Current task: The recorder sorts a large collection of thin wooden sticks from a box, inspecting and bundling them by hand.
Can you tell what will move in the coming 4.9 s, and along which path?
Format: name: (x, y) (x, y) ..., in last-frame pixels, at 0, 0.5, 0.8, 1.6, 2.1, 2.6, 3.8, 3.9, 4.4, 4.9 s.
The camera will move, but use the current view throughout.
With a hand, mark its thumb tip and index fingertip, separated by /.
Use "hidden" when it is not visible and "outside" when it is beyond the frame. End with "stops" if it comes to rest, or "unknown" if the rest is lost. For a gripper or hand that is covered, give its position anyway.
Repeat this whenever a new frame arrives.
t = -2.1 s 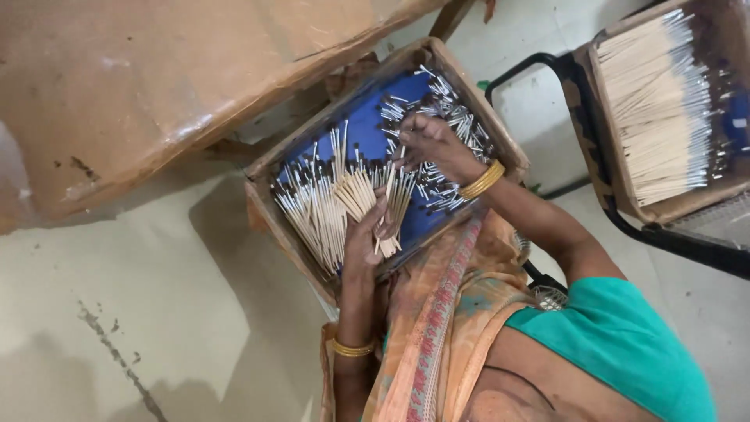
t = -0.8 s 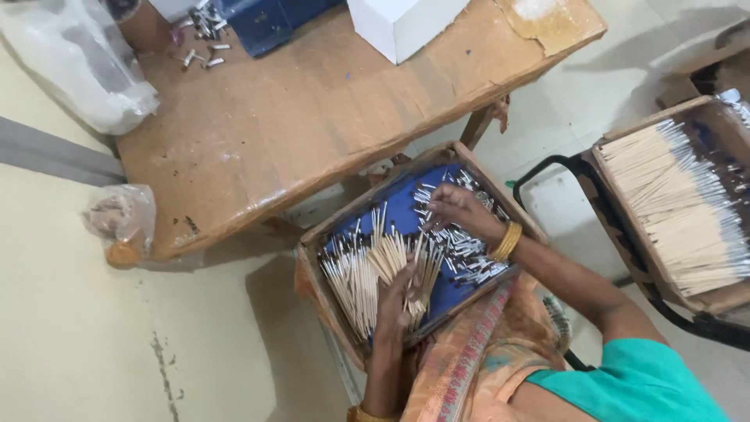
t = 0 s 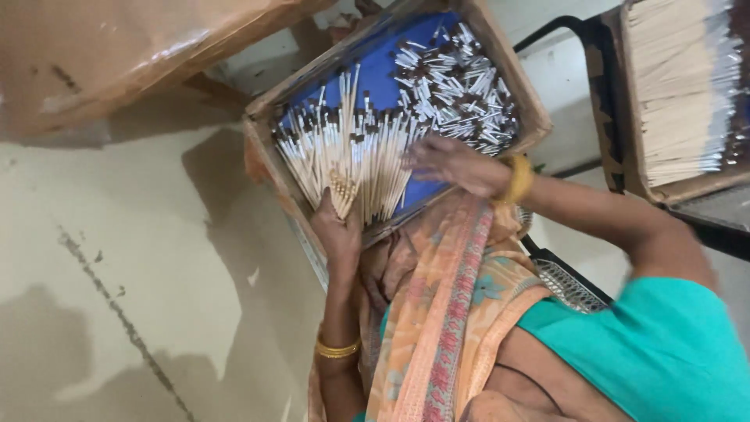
bundle of bare wooden sticks: (342, 193) (299, 149) (313, 99) (364, 156) (344, 169) (329, 165) (629, 146) (628, 146) (630, 123) (616, 117)
bunch of assembled paintbrushes: (352, 158) (361, 162) (356, 135) (399, 170) (384, 158) (359, 125) (625, 171) (620, 170) (612, 159) (613, 161)
left hand: (350, 201)/(347, 181) (317, 146)/(305, 135) (335, 106)/(338, 104) (382, 165)/(382, 163) (366, 164)/(362, 154) (349, 150)/(334, 137) (627, 157)/(632, 145) (619, 157)/(628, 142) (634, 138)/(628, 134) (620, 131)/(616, 128)
right hand: (419, 152)/(406, 149) (369, 144)/(370, 132) (341, 108)/(340, 101) (397, 180)/(387, 163) (379, 185)/(371, 149) (368, 161)/(357, 120) (627, 165)/(645, 163) (617, 163)/(641, 165) (647, 160)/(663, 163) (628, 158)/(638, 160)

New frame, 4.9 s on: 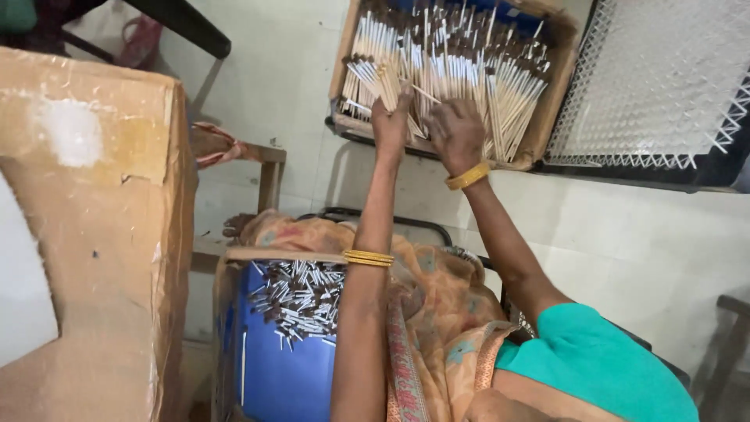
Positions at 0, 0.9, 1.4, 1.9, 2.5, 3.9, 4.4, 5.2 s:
bundle of bare wooden sticks: (388, 88) outside outside (270, 394) outside (298, 419) (304, 413) (310, 399)
thin wooden paintbrush: (244, 366) (244, 366) (244, 366) (256, 379) outside (371, 63) hidden hidden
left hand: (402, 94)/(401, 89) (241, 417)/(251, 418) outside (268, 408)/(262, 402) outside/(280, 421) (300, 406)/(305, 395) (308, 403)/(309, 390) (315, 390)/(314, 377)
right hand: (424, 122)/(433, 111) (366, 96)/(367, 91) (254, 373)/(248, 376) (359, 328)/(356, 328) (277, 417)/outside (400, 107)/(361, 115) (390, 96)/(383, 92) (347, 161)/(335, 157)

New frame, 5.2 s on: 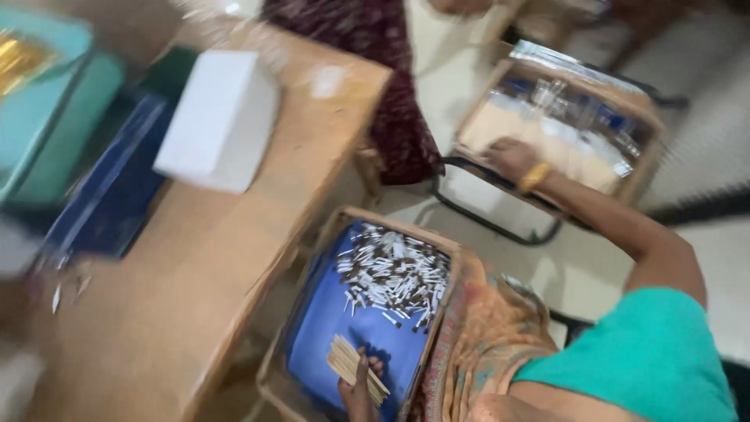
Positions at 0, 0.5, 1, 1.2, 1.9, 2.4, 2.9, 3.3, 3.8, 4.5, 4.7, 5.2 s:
bundle of bare wooden sticks: (355, 368) (356, 358) (356, 345) (357, 338) (352, 347) (345, 350) (343, 366) (354, 355) (361, 350) (350, 358) (363, 348) (367, 345)
thin wooden paintbrush: hidden hidden hidden hidden hidden hidden (310, 360) (302, 357) (261, 387) stops
thin wooden paintbrush: hidden hidden hidden hidden hidden hidden hidden hidden hidden (315, 340) (318, 334) (293, 352)
right hand: (492, 160)/(483, 156) (467, 236)/(478, 221) (624, 225)/(628, 211) (441, 266)/(438, 258) (348, 284)/(339, 274) (354, 258)/(337, 260) (344, 275)/(339, 272) (339, 285)/(345, 289) (343, 291)/(339, 281) (336, 287)/(339, 288) (340, 294)/(344, 295) (355, 280)/(348, 278)

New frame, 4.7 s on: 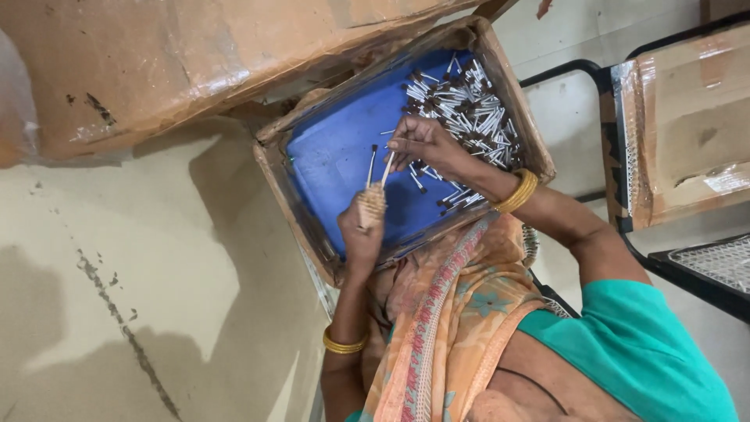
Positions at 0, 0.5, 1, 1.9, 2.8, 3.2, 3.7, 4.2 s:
bundle of bare wooden sticks: (371, 206) (359, 203) (353, 198) (359, 202) (348, 202) (349, 201) (364, 204) (356, 201)
thin wooden paintbrush: (388, 166) (347, 161) (347, 161) (347, 161) (347, 161) hidden hidden hidden
thin wooden paintbrush: hidden hidden (384, 170) (392, 169) (322, 159) stops
thin wooden paintbrush: hidden hidden hidden hidden hidden (367, 172) (394, 179) (379, 170)
left hand: (379, 202)/(377, 190) (358, 218)/(349, 200) (374, 194)/(375, 181) (379, 198)/(384, 186) (351, 220)/(343, 199) (371, 197)/(370, 183) (385, 201)/(388, 195) (357, 212)/(348, 190)
right hand: (394, 142)/(394, 145) (404, 139)/(399, 131) (410, 123)/(411, 120) (407, 134)/(405, 140) (413, 129)/(402, 121) (402, 127)/(399, 124) (400, 149)/(400, 153) (399, 140)/(398, 130)

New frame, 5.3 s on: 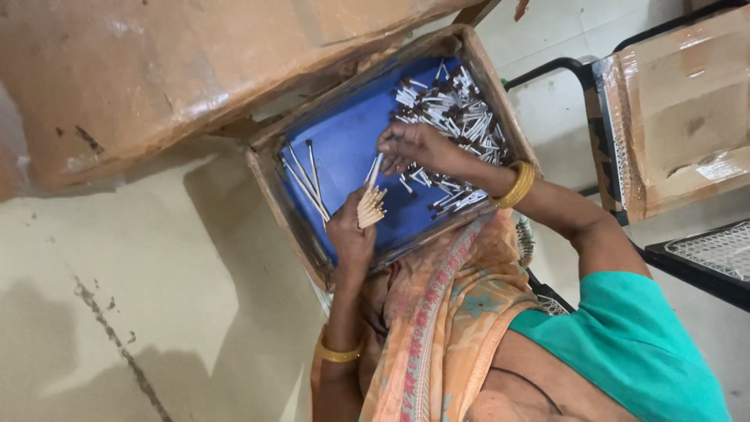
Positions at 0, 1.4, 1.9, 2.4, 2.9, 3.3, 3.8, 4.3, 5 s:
bundle of bare wooden sticks: (370, 207) (342, 209) (353, 217) (346, 225) (352, 219) (360, 220) (347, 225) (351, 224) (340, 224)
thin wooden paintbrush: hidden (361, 197) (383, 197) (360, 196) stops
thin wooden paintbrush: hidden hidden hidden hidden (376, 192) (391, 194) (345, 186) stops
thin wooden paintbrush: hidden hidden hidden hidden hidden hidden hidden (374, 200) (352, 192)
left hand: (363, 207)/(360, 186) (358, 204)/(363, 192) (379, 215)/(377, 203) (358, 228)/(360, 225) (370, 213)/(372, 196) (383, 214)/(382, 201) (362, 227)/(361, 219) (367, 220)/(370, 205) (352, 226)/(353, 224)
right hand: (385, 150)/(380, 151) (385, 145)/(384, 150) (389, 164)/(393, 166) (395, 154)/(390, 143) (391, 153)/(384, 155) (391, 169)/(393, 171) (398, 152)/(393, 143) (387, 161)/(385, 164) (366, 132)/(368, 120)

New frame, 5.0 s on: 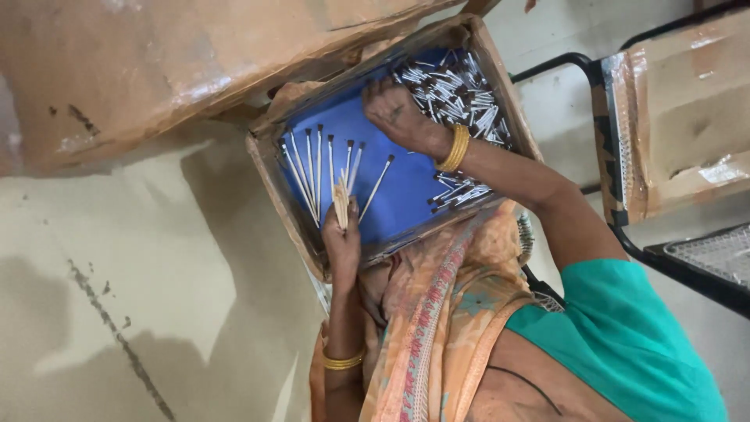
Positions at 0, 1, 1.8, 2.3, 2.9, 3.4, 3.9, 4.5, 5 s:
bundle of bare wooden sticks: (341, 203) (352, 200) (340, 213) (360, 199) (347, 203) (345, 205) (349, 203) (351, 201) (356, 209)
thin wooden paintbrush: hidden (380, 167) (353, 168) (353, 168) hidden hidden hidden hidden hidden
thin wooden paintbrush: hidden hidden hidden (387, 175) (370, 203) (370, 203) (370, 203) hidden hidden
left hand: (354, 205)/(355, 203) (368, 192)/(375, 179) (352, 212)/(349, 203) (378, 197)/(381, 187) (357, 210)/(353, 202) (365, 197)/(366, 203) (342, 202)/(347, 205) (353, 206)/(361, 202) (376, 202)/(378, 189)
right hand: (373, 109)/(376, 97) (391, 129)/(390, 131) (412, 170)/(411, 157) (403, 139)/(399, 143) (385, 107)/(393, 96) (392, 122)/(396, 124) (410, 120)/(415, 114) (415, 133)/(401, 140) (406, 152)/(402, 157)

